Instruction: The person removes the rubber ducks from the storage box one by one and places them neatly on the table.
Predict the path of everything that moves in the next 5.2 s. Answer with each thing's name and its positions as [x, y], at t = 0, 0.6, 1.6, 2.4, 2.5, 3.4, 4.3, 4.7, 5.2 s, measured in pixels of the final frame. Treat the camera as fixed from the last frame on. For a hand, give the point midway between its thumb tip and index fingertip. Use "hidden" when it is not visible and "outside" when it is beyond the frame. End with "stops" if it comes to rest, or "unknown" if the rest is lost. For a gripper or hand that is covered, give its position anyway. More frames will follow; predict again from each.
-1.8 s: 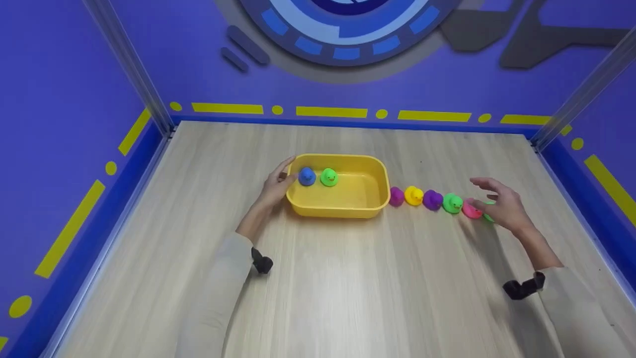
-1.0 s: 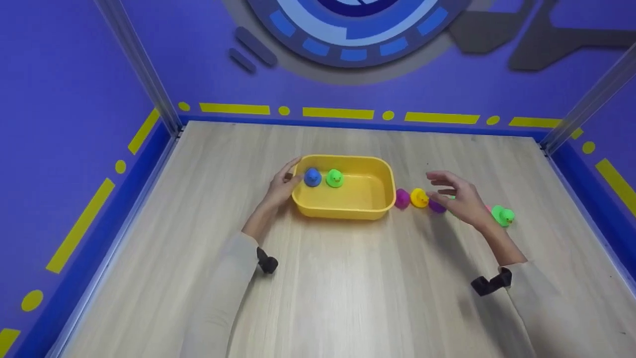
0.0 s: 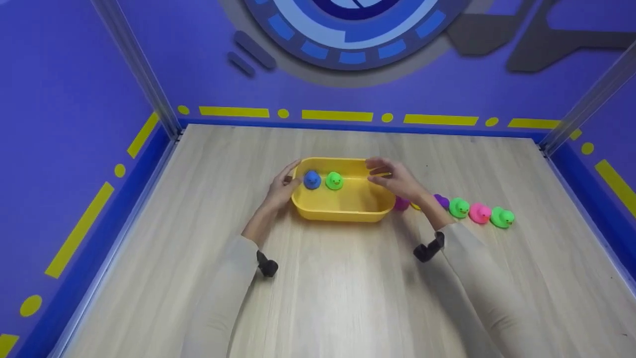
green rubber duck: [334, 181] [334, 181] [334, 186] [342, 183] [343, 182] [357, 181] [389, 177] [405, 177] [427, 180]
right hand: [371, 175] [352, 173] [336, 192] [345, 190] [346, 189] [358, 185] [392, 182] [407, 181] [429, 186]

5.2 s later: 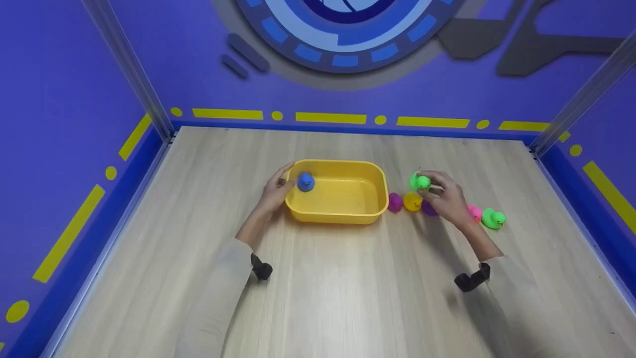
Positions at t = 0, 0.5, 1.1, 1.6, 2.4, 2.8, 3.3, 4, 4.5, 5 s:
green rubber duck: [419, 182] [447, 185] [482, 187] [512, 198] [516, 221] stops
right hand: [421, 187] [448, 190] [483, 190] [514, 200] [519, 225] [516, 225] [513, 219] [481, 199] [447, 189] [410, 180]

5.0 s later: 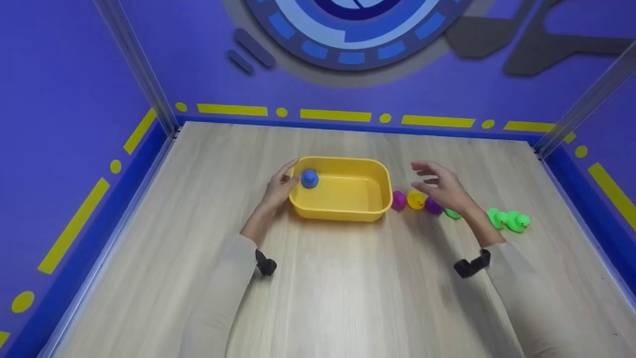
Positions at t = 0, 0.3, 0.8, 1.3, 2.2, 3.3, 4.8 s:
blue rubber duck: [309, 179] [309, 179] [309, 179] [309, 179] [307, 181] [323, 192] [370, 175]
right hand: [414, 178] [392, 175] [357, 176] [332, 181] [308, 187] [325, 197] [370, 180]

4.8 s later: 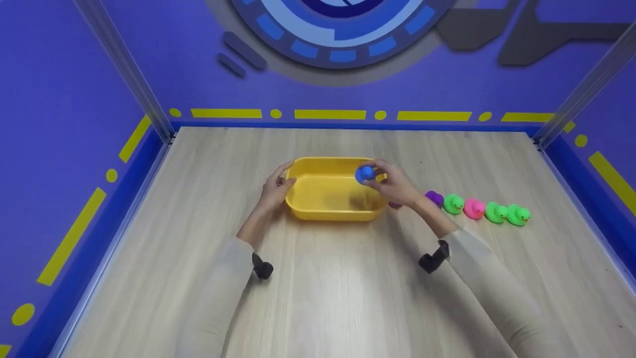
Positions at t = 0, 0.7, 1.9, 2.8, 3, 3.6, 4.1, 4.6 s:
blue rubber duck: [365, 174] [400, 176] [443, 175] [495, 181] [504, 182] [524, 192] [540, 203] [543, 215]
right hand: [365, 179] [401, 179] [444, 178] [496, 184] [506, 185] [524, 195] [543, 206] [548, 216]

